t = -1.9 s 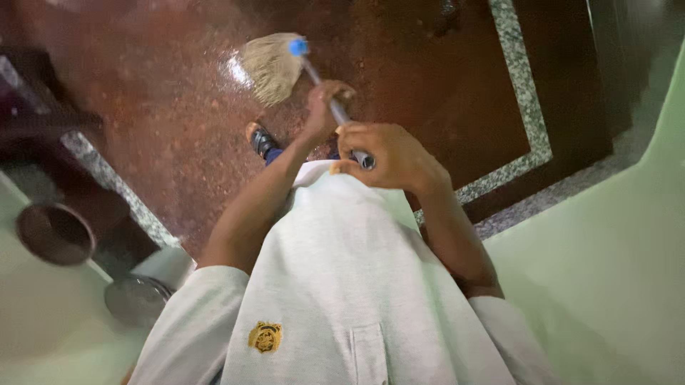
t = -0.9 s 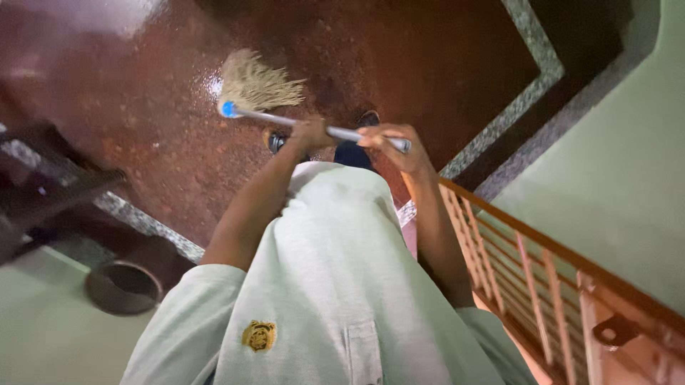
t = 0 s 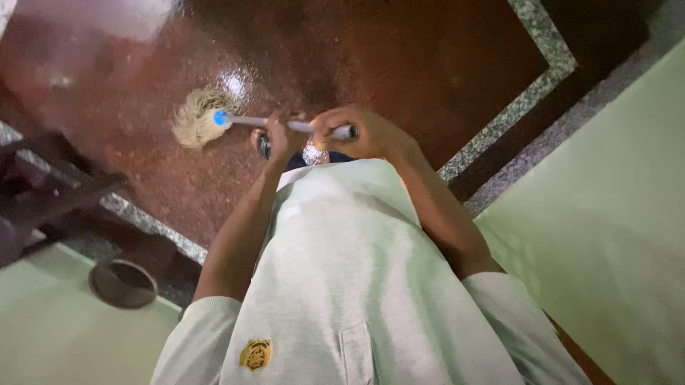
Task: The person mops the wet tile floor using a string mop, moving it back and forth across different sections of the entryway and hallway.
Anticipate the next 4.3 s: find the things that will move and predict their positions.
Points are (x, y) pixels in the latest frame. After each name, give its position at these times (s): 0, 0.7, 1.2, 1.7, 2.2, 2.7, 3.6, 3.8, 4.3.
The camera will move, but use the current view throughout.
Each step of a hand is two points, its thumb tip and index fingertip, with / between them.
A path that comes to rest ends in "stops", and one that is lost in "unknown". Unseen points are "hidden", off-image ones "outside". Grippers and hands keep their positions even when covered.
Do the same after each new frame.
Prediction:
string mop with grey handle: (246, 121) (370, 118) (262, 116) (190, 115) (288, 104) (481, 138) (369, 23) outside outside
left hand: (305, 123)/(297, 121) (380, 182)/(376, 168) (311, 182)/(308, 161) (245, 147)/(245, 143) (328, 143)/(335, 137) (434, 179)/(430, 173) (342, 111)/(345, 107) (327, 62)/(327, 57) (294, 28)/(301, 19)
right hand: (319, 152)/(319, 146) (356, 242)/(363, 233) (318, 214)/(318, 207) (244, 178)/(236, 167) (370, 172)/(365, 163) (450, 222)/(452, 227) (377, 140)/(361, 141) (352, 59)/(348, 57) (299, 27)/(301, 19)

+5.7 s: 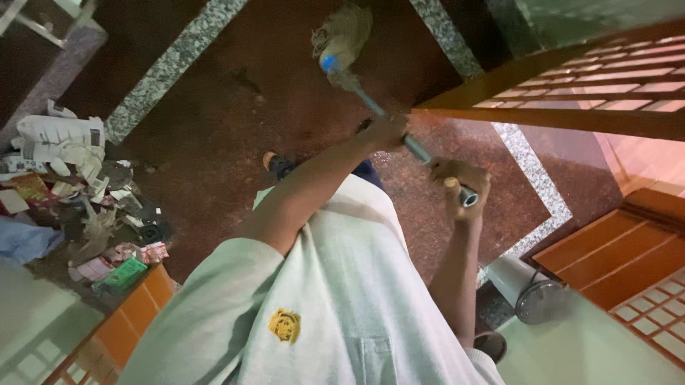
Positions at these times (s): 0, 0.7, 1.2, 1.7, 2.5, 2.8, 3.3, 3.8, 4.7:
string mop with grey handle: (358, 92) (187, 157) (264, 60) outside outside outside (358, 38) (434, 130) outside
left hand: (408, 141)/(402, 136) (259, 151)/(253, 150) (330, 85)/(327, 76) (433, 94)/(432, 85) (279, 89)/(278, 83) (255, 63)/(253, 51) (373, 126)/(379, 123) (348, 195)/(352, 190) outside
right hand: (448, 177)/(435, 178) (246, 146)/(247, 148) (361, 44)/(353, 48) (447, 105)/(444, 99) (281, 85)/(278, 78) (244, 68)/(242, 64) (431, 138)/(414, 137) (377, 196)/(362, 193) outside

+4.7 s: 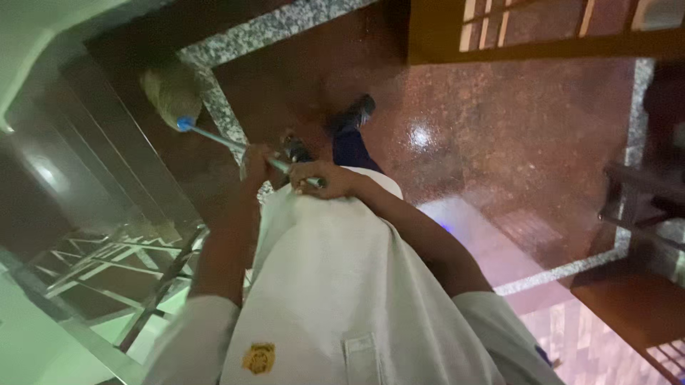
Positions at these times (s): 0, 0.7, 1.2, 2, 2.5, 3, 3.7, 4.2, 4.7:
string mop with grey handle: (214, 137) (421, 34) (376, 27) (131, 65) (238, 26) (335, 88) (239, 283) (245, 265) (211, 154)
left hand: (278, 154)/(282, 149) (460, 125)/(448, 121) (380, 138)/(379, 133) (224, 92)/(220, 87) (345, 53)/(345, 55) (425, 100)/(417, 94) (297, 223)/(288, 225) (288, 197)/(277, 198) (295, 110)/(286, 109)
right hand: (300, 193)/(297, 188) (501, 141)/(491, 152) (403, 199)/(392, 189) (223, 68)/(222, 67) (382, 58)/(372, 56) (450, 124)/(442, 118) (276, 292)/(276, 286) (284, 235)/(290, 233) (279, 210)/(280, 204)

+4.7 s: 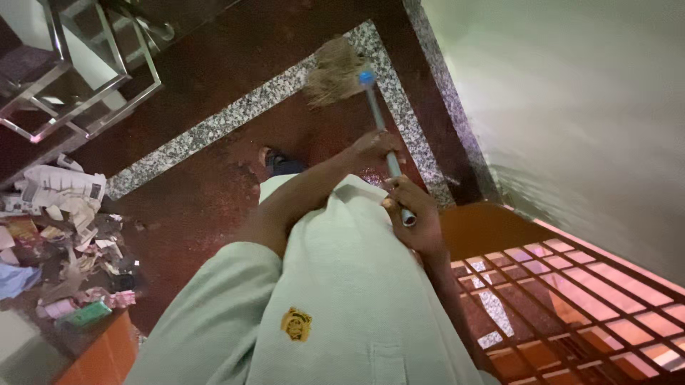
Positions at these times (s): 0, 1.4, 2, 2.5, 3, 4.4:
string mop with grey handle: (375, 105) (200, 160) (344, 14) (327, 45) (218, 101) outside
left hand: (398, 164)/(397, 156) (264, 152)/(266, 153) (404, 59)/(404, 48) (399, 121)/(398, 111) (298, 118)/(294, 114) (461, 26)/(449, 23)
right hand: (385, 200)/(388, 200) (291, 167)/(281, 166) (457, 21)/(449, 42) (414, 114)/(410, 127) (305, 92)/(303, 99) outside

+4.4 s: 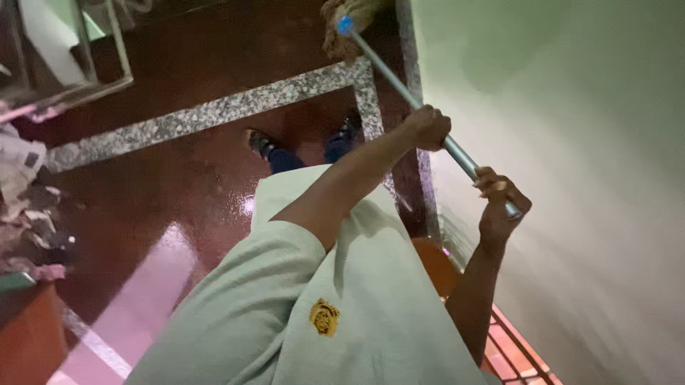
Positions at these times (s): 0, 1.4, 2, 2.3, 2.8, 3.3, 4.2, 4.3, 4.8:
string mop with grey handle: (380, 66) (206, 122) (185, 137) (130, 183) (76, 285) (94, 253) (207, 241) (215, 264) (274, 343)
left hand: (442, 143)/(433, 134) (306, 98)/(302, 99) (309, 124)/(306, 123) (240, 147)/(240, 146) (157, 228)/(160, 229) (176, 173)/(168, 174) (271, 163)/(266, 159) (268, 184)/(264, 180) (291, 264)/(286, 269)
right hand: (494, 181)/(479, 194) (303, 160)/(297, 142) (224, 218)/(259, 208) (179, 197)/(204, 192) (114, 290)/(116, 291) (153, 244)/(146, 246) (254, 244)/(258, 232) (248, 267)/(253, 260) (279, 321)/(278, 322)

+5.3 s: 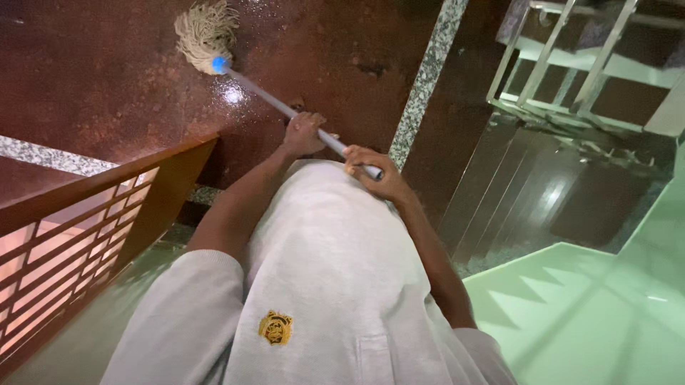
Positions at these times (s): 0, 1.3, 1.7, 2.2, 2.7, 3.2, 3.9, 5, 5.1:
string mop with grey handle: (257, 91) (247, 122) (191, 151) (321, 112) (458, 118) (332, 109) (217, 71) outside outside
left hand: (335, 139)/(322, 122) (334, 160)/(333, 154) (270, 154)/(269, 149) (401, 134)/(391, 130) (456, 185)/(452, 171) (380, 176)/(379, 171) (281, 104)/(277, 98) (386, 72)/(401, 60) (378, 72)/(387, 63)
right hand: (348, 174)/(346, 170) (358, 166)/(353, 173) (286, 174)/(283, 176) (434, 164)/(431, 166) (435, 231)/(440, 224) (408, 208)/(400, 207) (302, 111)/(300, 112) (365, 13)/(371, 0) (365, 7)/(367, 3)

